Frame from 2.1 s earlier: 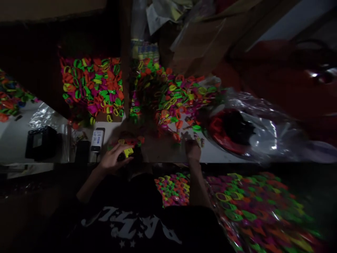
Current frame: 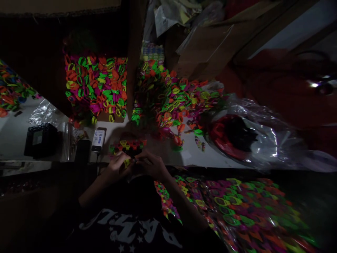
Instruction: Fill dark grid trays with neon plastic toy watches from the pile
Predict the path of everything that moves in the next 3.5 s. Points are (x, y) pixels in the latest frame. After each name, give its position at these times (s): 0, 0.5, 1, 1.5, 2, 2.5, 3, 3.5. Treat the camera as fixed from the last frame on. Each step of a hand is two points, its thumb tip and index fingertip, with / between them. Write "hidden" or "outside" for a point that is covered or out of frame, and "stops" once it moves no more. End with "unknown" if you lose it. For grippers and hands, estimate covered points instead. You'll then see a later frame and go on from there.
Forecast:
yellow toy watch: (127, 162) (127, 160) (126, 175) (122, 181) (126, 172) (125, 157) (125, 159) (121, 157)
left hand: (132, 164)/(132, 163) (130, 164)/(130, 159) (127, 175)/(125, 176) (124, 179)/(122, 181) (127, 176)/(125, 168) (117, 161)/(116, 154) stops
right hand: (136, 161)/(134, 159) (136, 161)/(133, 158) (131, 174)/(127, 174) (129, 179)/(126, 178) (128, 174)/(123, 169) (124, 160)/(122, 157) stops

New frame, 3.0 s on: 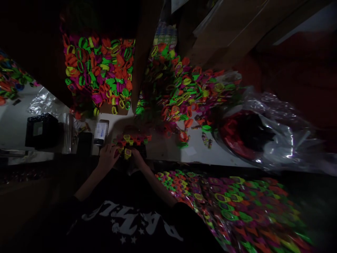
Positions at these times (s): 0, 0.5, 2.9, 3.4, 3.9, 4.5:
magenta toy watch: hidden hidden hidden (158, 148) (135, 150) (130, 148)
left hand: (118, 153)/(119, 148) (119, 153)/(119, 148) (124, 154)/(125, 147) stops
right hand: (127, 154)/(122, 150) (127, 152)/(124, 149) (153, 143)/(149, 142) (154, 149)/(155, 144) (131, 149)/(130, 146) (131, 149)/(129, 146)

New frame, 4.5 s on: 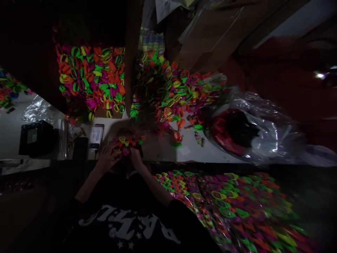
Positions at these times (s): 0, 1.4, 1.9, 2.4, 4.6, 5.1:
magenta toy watch: (126, 151) (119, 156) (119, 156) hidden hidden hidden
green toy watch: hidden hidden hidden (163, 134) (122, 159) (121, 158)
right hand: (127, 152)/(125, 150) (142, 137)/(140, 136) (138, 130)/(138, 127) (164, 133)/(155, 135) (127, 159)/(122, 155) unknown

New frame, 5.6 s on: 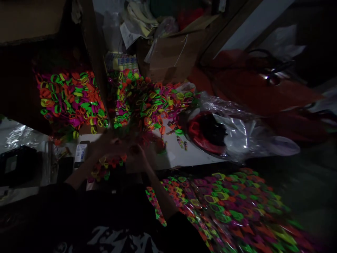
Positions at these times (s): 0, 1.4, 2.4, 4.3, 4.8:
magenta toy watch: hidden hidden hidden (102, 148) (108, 141)
left hand: (122, 143)/(120, 144) (118, 176)/(117, 168) (110, 176)/(114, 172) (101, 153)/(102, 151) (107, 151)/(107, 150)
right hand: (130, 149)/(130, 148) (123, 173)/(122, 170) (115, 177)/(115, 175) (116, 172)/(113, 172) (123, 171)/(122, 168)

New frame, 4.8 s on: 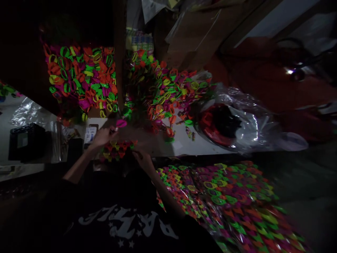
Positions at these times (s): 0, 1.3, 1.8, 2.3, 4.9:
magenta toy watch: (121, 123) (128, 158) (125, 157) (124, 154) hidden
left hand: (117, 134)/(116, 133) (117, 161)/(121, 152) (118, 162)/(120, 153) (120, 159)/(120, 150) (124, 153)/(124, 145)
right hand: (132, 154)/(130, 151) (127, 157)/(123, 156) (127, 156)/(120, 151) (138, 149)/(134, 145) unknown

